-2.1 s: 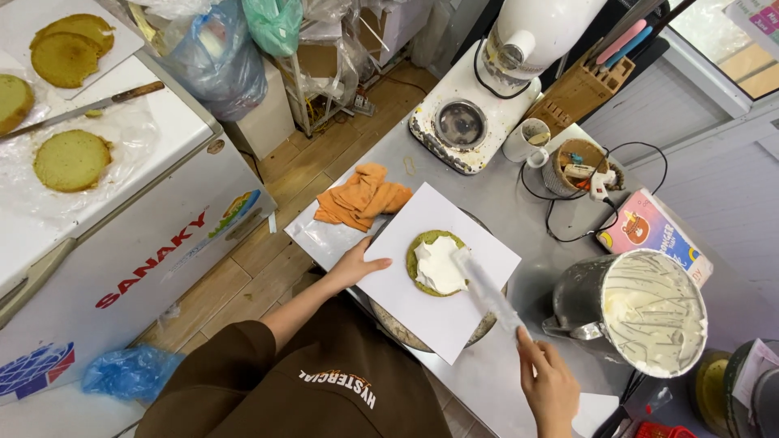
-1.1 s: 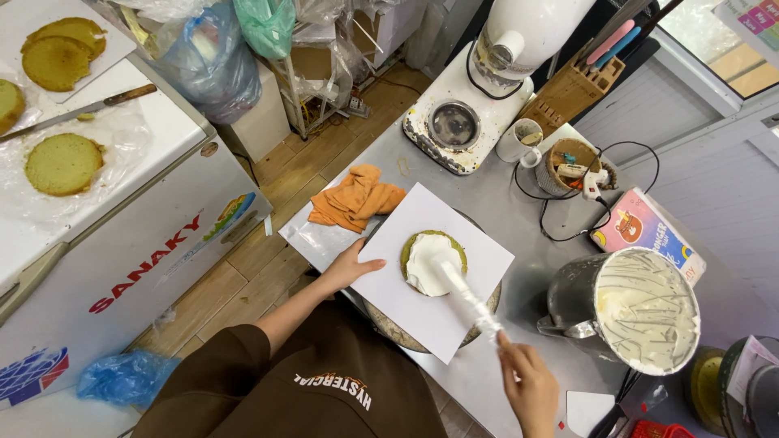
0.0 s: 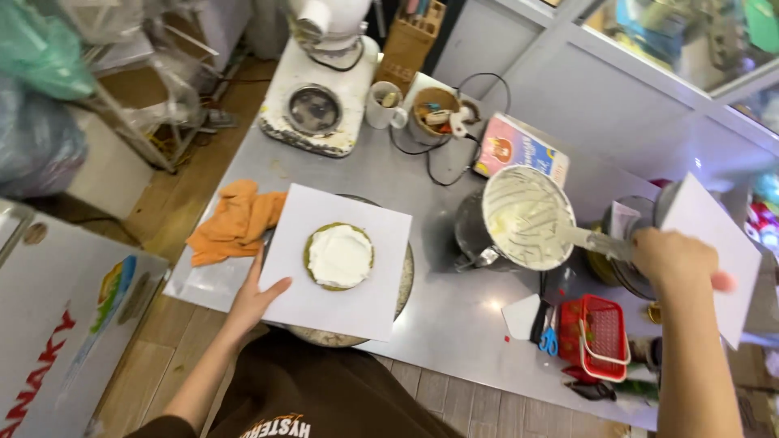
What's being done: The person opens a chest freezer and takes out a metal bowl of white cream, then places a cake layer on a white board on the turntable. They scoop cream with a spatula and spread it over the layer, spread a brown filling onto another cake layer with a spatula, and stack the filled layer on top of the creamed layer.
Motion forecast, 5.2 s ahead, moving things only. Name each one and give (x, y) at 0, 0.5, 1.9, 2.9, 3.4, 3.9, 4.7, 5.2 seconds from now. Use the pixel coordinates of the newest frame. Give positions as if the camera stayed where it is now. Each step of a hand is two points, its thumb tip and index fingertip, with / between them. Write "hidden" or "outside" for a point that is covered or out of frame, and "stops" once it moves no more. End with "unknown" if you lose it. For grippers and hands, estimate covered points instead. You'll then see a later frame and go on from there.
pink-handled icing spatula: (615, 249) (599, 234) (551, 225) hidden hidden hidden (467, 315) (459, 305)
round green cake layer: outside outside outside outside outside outside (338, 198) (343, 241)
left hand: (289, 281)/(263, 246) (290, 279)/(265, 243) (290, 271)/(269, 236) (182, 264)/(166, 250) outside outside (318, 213)/(329, 197) (357, 294)/(355, 263)
right hand: (645, 247)/(643, 246) (622, 239)/(612, 242) (555, 230)/(561, 227) unknown

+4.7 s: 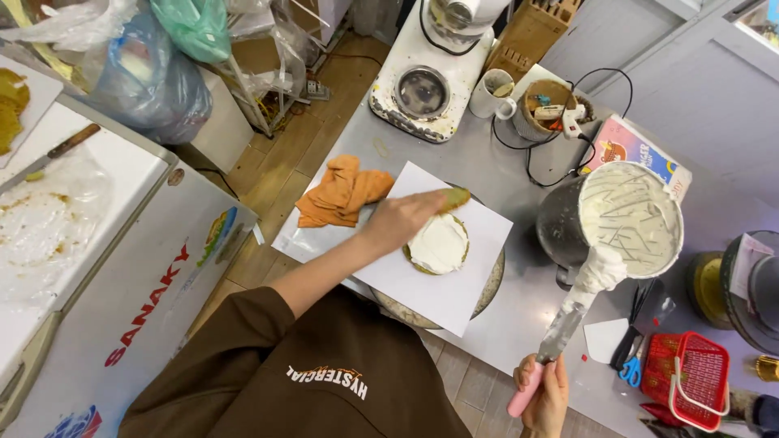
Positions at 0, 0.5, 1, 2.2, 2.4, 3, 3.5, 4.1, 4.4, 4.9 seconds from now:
pink-handled icing spatula: (557, 335) (548, 322) (514, 306) (684, 227) (653, 213) (683, 245) (488, 290) (517, 266) (476, 283) (487, 264)
round green cake layer: (450, 200) (444, 241) (444, 241) (438, 238) stops
left hand: (427, 211)/(441, 197) (449, 294)/(450, 263) (447, 262)/(460, 228) (384, 240)/(371, 216) (383, 241)/(371, 220) (387, 237)/(374, 213) (387, 235)/(377, 210) (390, 234)/(378, 209) (390, 234)/(377, 209) (389, 235)/(374, 203)
right hand: (553, 364)/(545, 349) (543, 353)/(535, 339) (517, 341)/(514, 318) (682, 221)/(681, 224) (656, 219)/(652, 222) (697, 247)/(692, 244) (514, 328)/(509, 307) (535, 304)/(529, 284) (509, 309)/(500, 292) (511, 294)/(507, 276)

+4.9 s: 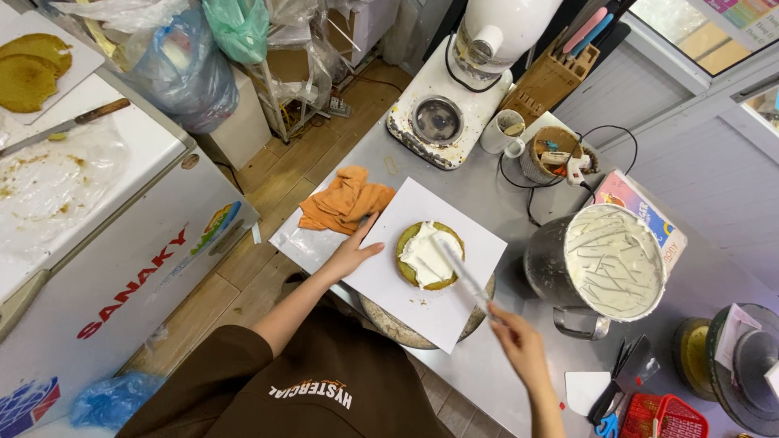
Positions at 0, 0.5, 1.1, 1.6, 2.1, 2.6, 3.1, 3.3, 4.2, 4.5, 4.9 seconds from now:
pink-handled icing spatula: (475, 292) (669, 291) (589, 277) (585, 282) (505, 287) (464, 305) (484, 284) (461, 296) (547, 260) (493, 250) (484, 255)
left hand: (384, 247)/(376, 214) (377, 246)/(371, 214) (379, 250)/(372, 218) (381, 244)/(374, 212) (385, 243)/(382, 211) (386, 244)/(382, 212) (385, 245)/(380, 212) (385, 246)/(380, 213) (414, 292)/(414, 206) (411, 296)/(416, 208) (414, 289)/(406, 204)
right hand: (494, 325)/(493, 308) (687, 312)/(683, 312) (599, 279)/(594, 283) (605, 329)/(598, 304) (521, 327)/(518, 303) (493, 339)/(487, 316) (490, 331)/(490, 314) (481, 328)/(482, 310) (547, 294)/(548, 280) (498, 269)/(490, 255) (489, 272)/(484, 258)

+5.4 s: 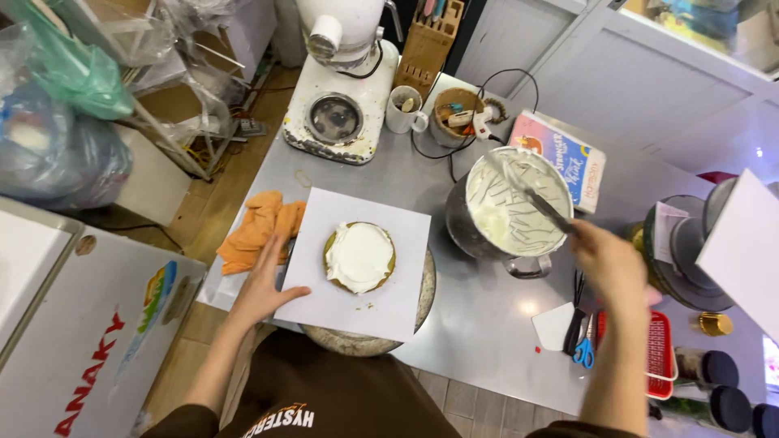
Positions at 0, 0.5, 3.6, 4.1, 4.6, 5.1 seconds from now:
pink-handled icing spatula: (554, 217) (513, 227) (496, 251) (576, 236) (548, 213) (510, 212)
round green cake layer: hidden hidden (138, 219) (269, 217) (279, 225) (280, 223)
left hand: (308, 290)/(282, 234) (319, 274)/(298, 233) (126, 241)/(136, 227) (266, 244)/(259, 222) (276, 249)/(270, 228) (278, 245)/(272, 225)
right hand: (561, 241)/(559, 223) (522, 227)/(527, 227) (480, 300)/(488, 287) (603, 241)/(600, 231) (555, 213)/(557, 214) (517, 219)/(519, 219)

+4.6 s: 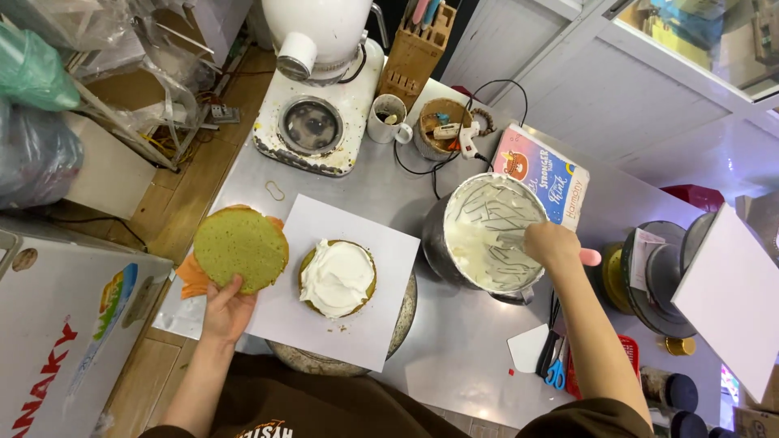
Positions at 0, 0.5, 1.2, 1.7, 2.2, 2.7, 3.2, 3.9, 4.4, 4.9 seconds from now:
pink-handled icing spatula: (526, 243) (485, 236) (477, 273) (463, 265) (529, 264) (507, 325) stops
round green cake layer: (241, 249) (242, 248) (238, 249) (410, 155) (470, 178) (409, 201) (225, 230) (241, 204) (295, 193) (352, 185)
yellow-handled pastry brush: (391, 118) (391, 118) (391, 118) (391, 118) (391, 118) (391, 118) (364, 89) (404, 99) (430, 109) (397, 245)
left hand: (237, 278)/(231, 253) (238, 274)/(233, 250) (229, 278)/(225, 250) (387, 165)/(398, 152) (447, 178)/(455, 170) (384, 210)/(399, 186) (208, 246)/(218, 224) (175, 212)/(228, 189) (260, 195)/(288, 179) (310, 184)/(343, 170)
right hand: (533, 241)/(535, 240) (494, 246)/(496, 245) (522, 256)/(525, 251) (480, 248)/(481, 247) (527, 261)/(529, 258) (474, 210)/(483, 191) (366, 88)/(402, 87) (402, 96)/(410, 100) (429, 106)/(434, 111) (408, 250)/(409, 247)

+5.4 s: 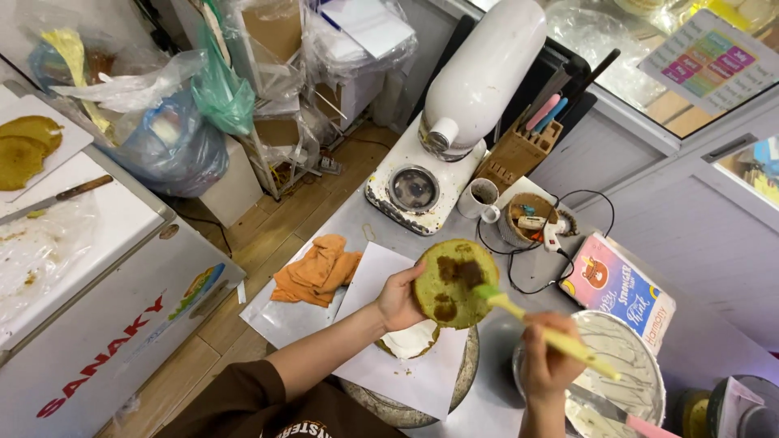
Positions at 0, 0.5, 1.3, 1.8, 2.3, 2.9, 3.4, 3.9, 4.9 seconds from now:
pink-handled icing spatula: (615, 414) (615, 414) (615, 414) (615, 414) (615, 414) (618, 407) (630, 387) (570, 387) (386, 386)
round green cake layer: (456, 282) (450, 284) (450, 291) (439, 293) (344, 328) (289, 338) (291, 344) (290, 330) (300, 321)
yellow-handled pastry brush: (542, 328) (490, 348) (557, 331) (534, 277) (487, 199) (475, 193) stops
left hand: (425, 261)/(454, 262) (406, 254)/(453, 266) (419, 271)/(448, 272) (411, 271)/(445, 271) (302, 289)/(365, 278) (276, 302)/(323, 302) (263, 319)/(311, 308) (248, 308)/(308, 296) (261, 295)/(320, 290)
right hand: (533, 315)/(532, 311) (478, 349)/(479, 347) (545, 323)/(542, 326) (524, 266)/(524, 273) (486, 198)/(493, 200) (605, 423)/(613, 410) (622, 386)/(629, 391) unknown

